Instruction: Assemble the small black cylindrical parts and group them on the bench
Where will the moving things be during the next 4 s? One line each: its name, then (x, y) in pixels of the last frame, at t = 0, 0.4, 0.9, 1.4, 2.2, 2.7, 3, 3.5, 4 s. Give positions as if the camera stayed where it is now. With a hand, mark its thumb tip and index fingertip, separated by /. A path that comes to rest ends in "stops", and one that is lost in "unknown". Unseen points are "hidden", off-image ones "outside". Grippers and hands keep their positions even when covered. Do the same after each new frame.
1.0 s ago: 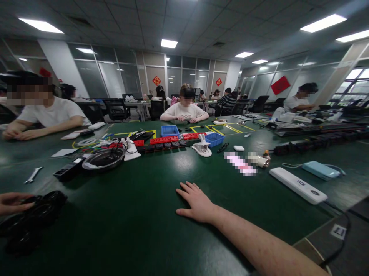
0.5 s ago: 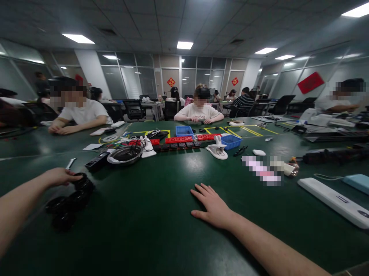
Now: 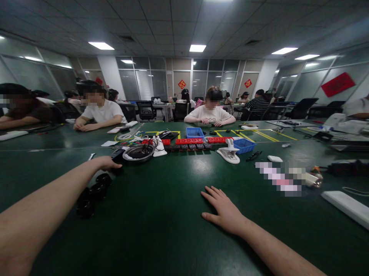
black cylindrical part: (117, 169) (157, 178) (196, 207) (199, 205) (196, 204) stops
left hand: (127, 161)/(112, 168) (162, 178)/(154, 178) (199, 217)/(199, 190) (198, 212)/(204, 199) (201, 215)/(201, 192) (195, 211)/(204, 200) (198, 212)/(199, 198) stops

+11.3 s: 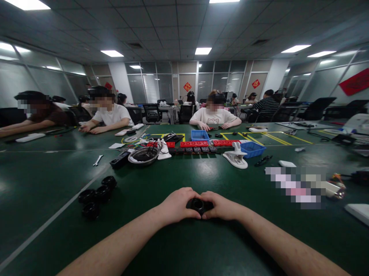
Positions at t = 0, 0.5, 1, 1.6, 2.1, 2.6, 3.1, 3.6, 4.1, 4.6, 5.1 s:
left hand: (201, 219)/(202, 201) (205, 220)/(201, 202) (202, 214)/(201, 198) (201, 216)/(204, 199) (201, 216)/(202, 200) (201, 212)/(194, 198) (200, 217)/(203, 200) (200, 218)/(202, 200) stops
right hand: (203, 220)/(197, 209) (202, 220)/(201, 208) (200, 224)/(196, 203) (204, 219)/(199, 207) (203, 218)/(199, 207) (192, 218)/(197, 202) (205, 221)/(198, 206) (204, 219)/(197, 206) (197, 219)/(202, 206) (201, 220)/(198, 204) (202, 220)/(198, 206)

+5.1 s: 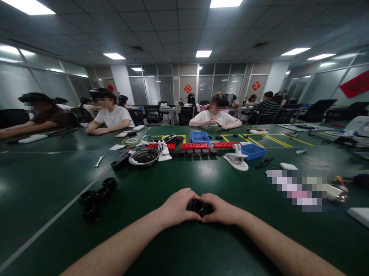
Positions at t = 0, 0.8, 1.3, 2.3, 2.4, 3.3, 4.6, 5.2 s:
right hand: (202, 223)/(198, 209) (195, 219)/(201, 206) (204, 225)/(198, 210) (197, 221)/(202, 207) (195, 219)/(201, 206) (203, 222)/(199, 210) (204, 226)/(198, 211) (204, 226)/(200, 211)

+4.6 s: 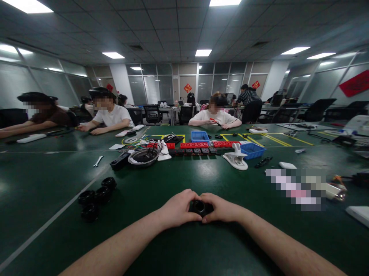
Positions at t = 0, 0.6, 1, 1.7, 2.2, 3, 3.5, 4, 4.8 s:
right hand: (203, 225)/(197, 210) (203, 225)/(199, 210) (195, 218)/(200, 205) (201, 221)/(197, 206) (201, 219)/(198, 207) (201, 220)/(198, 208) (203, 222)/(197, 208) stops

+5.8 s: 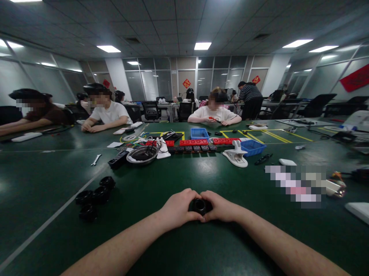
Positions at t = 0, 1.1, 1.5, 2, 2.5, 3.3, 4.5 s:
left hand: (203, 222)/(201, 204) (201, 215)/(198, 200) (201, 215)/(199, 199) (201, 214)/(195, 201) (202, 219)/(200, 202) (203, 216)/(197, 201) (200, 218)/(200, 201)
right hand: (201, 223)/(199, 207) (201, 216)/(198, 207) (200, 216)/(198, 206) (193, 220)/(200, 204) (202, 221)/(197, 208) (198, 220)/(201, 206) (202, 221)/(196, 208)

